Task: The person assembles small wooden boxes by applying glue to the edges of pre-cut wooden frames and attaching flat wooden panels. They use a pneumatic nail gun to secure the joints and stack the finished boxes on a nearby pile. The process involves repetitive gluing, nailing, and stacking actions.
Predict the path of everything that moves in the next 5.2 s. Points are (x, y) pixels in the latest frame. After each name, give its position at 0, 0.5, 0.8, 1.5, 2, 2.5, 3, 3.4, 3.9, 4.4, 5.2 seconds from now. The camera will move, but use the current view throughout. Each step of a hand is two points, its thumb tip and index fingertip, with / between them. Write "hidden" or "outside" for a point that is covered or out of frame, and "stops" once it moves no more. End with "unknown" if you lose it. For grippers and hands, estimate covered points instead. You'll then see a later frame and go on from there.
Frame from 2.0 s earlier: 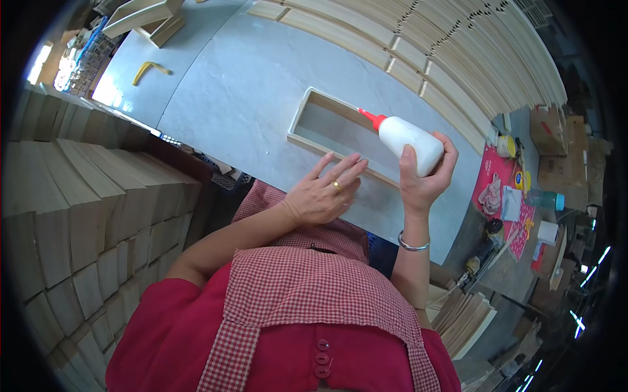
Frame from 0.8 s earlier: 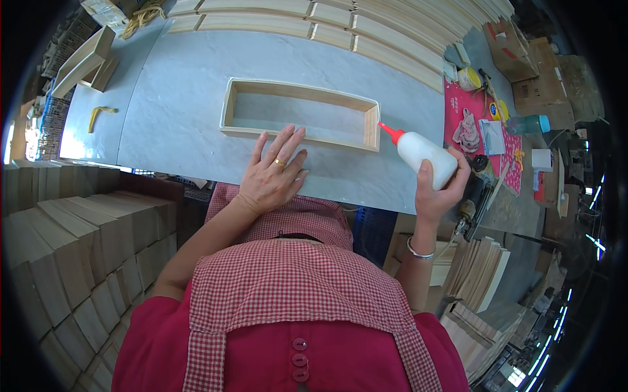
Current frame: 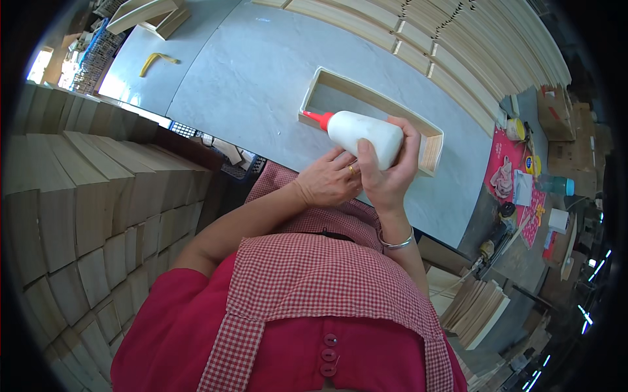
white glue bottle with red nozzle: (361, 136) (409, 170) (440, 194) (465, 210) (507, 150) (501, 145) stops
rectangular wooden box frame: (373, 116) (373, 116) (373, 116) (373, 116) (373, 116) (362, 77) (356, 1) (187, 2) outside outside (368, 126)
pink rag: (501, 179) (501, 179) (501, 179) (501, 179) (501, 179) (498, 183) (250, 131) (278, 89) (308, 99) (221, 126) (504, 182)
left hand: (357, 189)/(361, 176) (360, 186)/(368, 172) (357, 185)/(364, 173) (353, 185)/(360, 172) (359, 159)/(383, 136) (340, 101)/(345, 95) (275, 18)/(264, 9) outside outside outside (339, 136)/(346, 131)
right hand: (362, 143)/(394, 122) (410, 175)/(439, 161) (441, 199)/(465, 190) (471, 216)/(486, 212) (502, 151)/(511, 164) (508, 178)/(512, 173) (255, 151)/(243, 135) (273, 122)/(270, 93) (309, 122)/(301, 97) (226, 147)/(212, 127) (521, 179)/(527, 189)

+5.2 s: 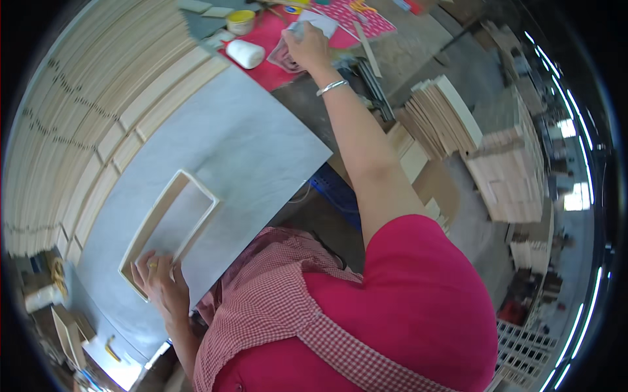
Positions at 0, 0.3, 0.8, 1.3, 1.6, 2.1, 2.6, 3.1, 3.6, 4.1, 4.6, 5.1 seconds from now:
rectangular wooden box frame: (170, 233) (174, 235) (178, 229) (171, 247) (171, 247) (171, 247) (171, 247) (173, 256) (170, 253) (173, 246) (175, 236) (171, 231)
flat wooden panel: hidden hidden (413, 163) (236, 149) (157, 238) (148, 239) (155, 253) (157, 251) (158, 250) (165, 241) (169, 230) (167, 226)
yellow pneumatic nail gun: (359, 83) (359, 83) (359, 83) (359, 83) (359, 83) (359, 83) (359, 83) (359, 83) (359, 83) (359, 83) (359, 83) (336, 68)
left hand: (173, 265)/(169, 259) (178, 267)/(167, 253) (176, 268)/(150, 242) (170, 228)/(176, 192) (144, 258)/(149, 249) (145, 294)/(140, 290) (157, 294)/(151, 291) (156, 296)/(152, 295) (156, 298)/(153, 297) (155, 298)/(153, 298) (165, 298)/(164, 301) (192, 249)/(169, 244)
right hand: (286, 34)/(305, 26) (406, 112)/(416, 114) (394, 171)/(414, 183) (303, 194)/(305, 127) (239, 223)/(190, 180) (213, 207)/(164, 181) (213, 212)/(170, 190) (214, 210)/(171, 191) (209, 212)/(171, 193) (235, 196)/(234, 193) (234, 180)/(238, 178) (334, 84)/(346, 62)

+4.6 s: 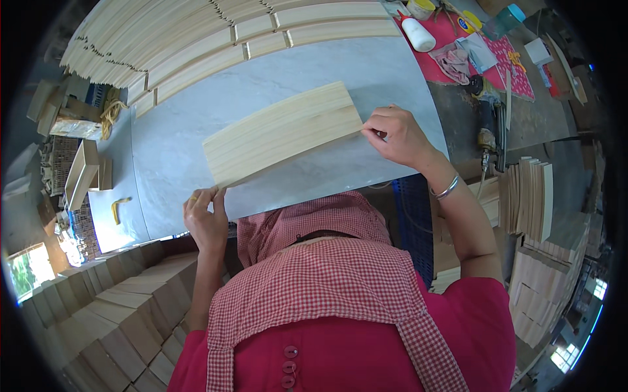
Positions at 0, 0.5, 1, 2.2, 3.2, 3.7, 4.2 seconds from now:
rectangular wooden box frame: (285, 140) (285, 133) (282, 138) (280, 141) (306, 131) (291, 134) (291, 134)
flat wooden panel: (283, 131) (285, 126) (280, 134) (277, 137) (303, 126) (292, 128) (292, 128)
yellow pneumatic nail gun: (487, 113) (485, 101) (494, 100) (418, 119) (394, 124) (336, 162) (327, 168)
left hand: (220, 191)/(216, 193) (293, 162)/(276, 143) (335, 134)/(315, 119) (303, 149)/(285, 119) (291, 161)/(273, 133) (271, 178)/(255, 156) (274, 178)/(255, 154)
right hand: (366, 130)/(372, 132) (476, 112)/(494, 102) (483, 109)/(489, 113) (408, 144)/(426, 145) (384, 154)/(404, 154) (338, 197)/(341, 174) (327, 203)/(331, 180)

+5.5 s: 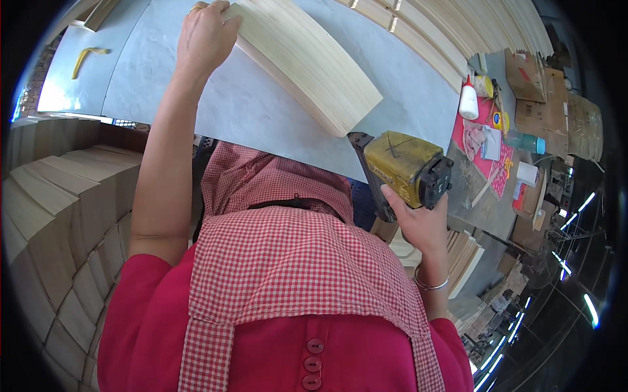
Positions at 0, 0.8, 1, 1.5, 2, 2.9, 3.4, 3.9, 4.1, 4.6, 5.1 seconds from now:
rectangular wooden box frame: (297, 71) (297, 72) (298, 73) (300, 73) (323, 76) (328, 88) (328, 93) (322, 94) (328, 91) (332, 89) (327, 86)
flat wooden panel: (306, 61) (304, 62) (305, 63) (306, 65) (323, 70) (328, 85) (328, 89) (324, 89) (333, 86) (338, 83) (332, 77)
yellow pneumatic nail gun: (400, 169) (426, 145) (424, 134) (421, 117) (455, 142) (444, 132) (421, 129) (424, 139) (386, 148) (355, 150) (321, 111)
left hand: (235, 18)/(222, 5) (230, 21)/(219, 9) (232, 21)/(220, 10) (233, 26)/(217, 8) (338, 95)/(344, 40) (311, 115)/(316, 48) (307, 117)/(317, 57) (269, 137)/(272, 61) (279, 135)/(279, 75) (296, 135)/(291, 78) (297, 131)/(257, 64)
right hand: (385, 191)/(393, 174) (409, 170)/(415, 153) (411, 159)/(418, 142) (416, 149)/(424, 128) (439, 162)/(451, 149) (428, 154)/(437, 142) (408, 156)/(418, 144) (406, 164)/(414, 151) (381, 177)/(392, 155) (354, 186)/(366, 162) (344, 151)/(354, 131)

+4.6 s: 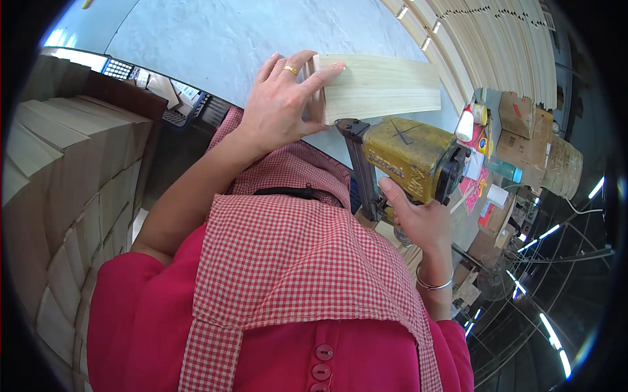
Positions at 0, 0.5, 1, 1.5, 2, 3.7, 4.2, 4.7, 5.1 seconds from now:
rectangular wooden box frame: (373, 90) (371, 87) (371, 84) (369, 86) (238, 31) hidden hidden hidden hidden
flat wooden panel: (380, 86) (378, 80) (379, 76) (378, 83) (239, 34) hidden hidden hidden hidden
yellow pneumatic nail gun: (406, 158) (404, 118) (398, 102) (448, 130) (452, 190) hidden (451, 200) stops
notched foldable wooden frame strip: hidden hidden hidden hidden outside outside outside (361, 6) (354, 67)
left hand: (321, 123)/(341, 68) (323, 121)/(313, 43) (323, 121)/(312, 44) (322, 118)/(303, 40) (182, 107)/(240, 118) unknown
right hand: (380, 186)/(391, 166) (386, 154)/(394, 137) (385, 147)/(394, 128) (425, 149)/(436, 136) (439, 196)/(454, 193) (386, 130)/(397, 122) (401, 123)/(417, 114) (428, 98)/(438, 85) (436, 177)/(452, 168)

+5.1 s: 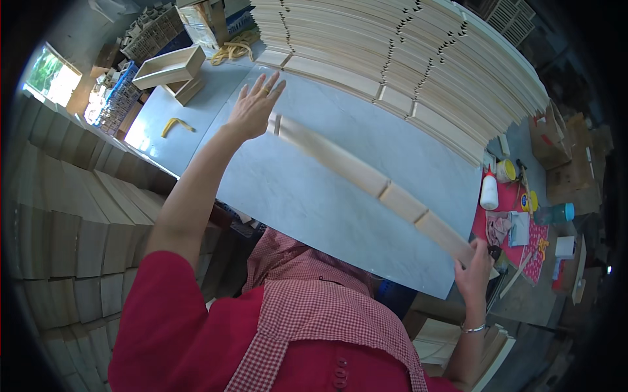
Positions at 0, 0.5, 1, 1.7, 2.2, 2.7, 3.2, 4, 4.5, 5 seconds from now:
pink rag: (496, 227) (496, 227) (496, 227) (496, 227) (496, 227) (496, 227) (499, 224) (479, 228) stops
notched foldable wooden frame strip: (365, 178) (377, 153) (369, 170) (375, 169) (377, 170) (377, 173) (353, 188) (378, 178) stops
left hand: (261, 110)/(282, 85) (268, 142)/(267, 141) (313, 161)/(311, 141) (318, 179)/(319, 141) (310, 195)/(320, 146) (311, 192)/(322, 146) (297, 197)/(308, 150) (315, 202)/(325, 152) stops
right hand: (460, 259)/(473, 244) (444, 225)/(450, 220) (384, 228)/(386, 216) (367, 199)/(374, 192) (327, 203)/(327, 171) (317, 215)/(307, 190) (500, 219)/(506, 219) (385, 230)/(401, 217) (317, 193)/(334, 195) (316, 213)/(318, 196)

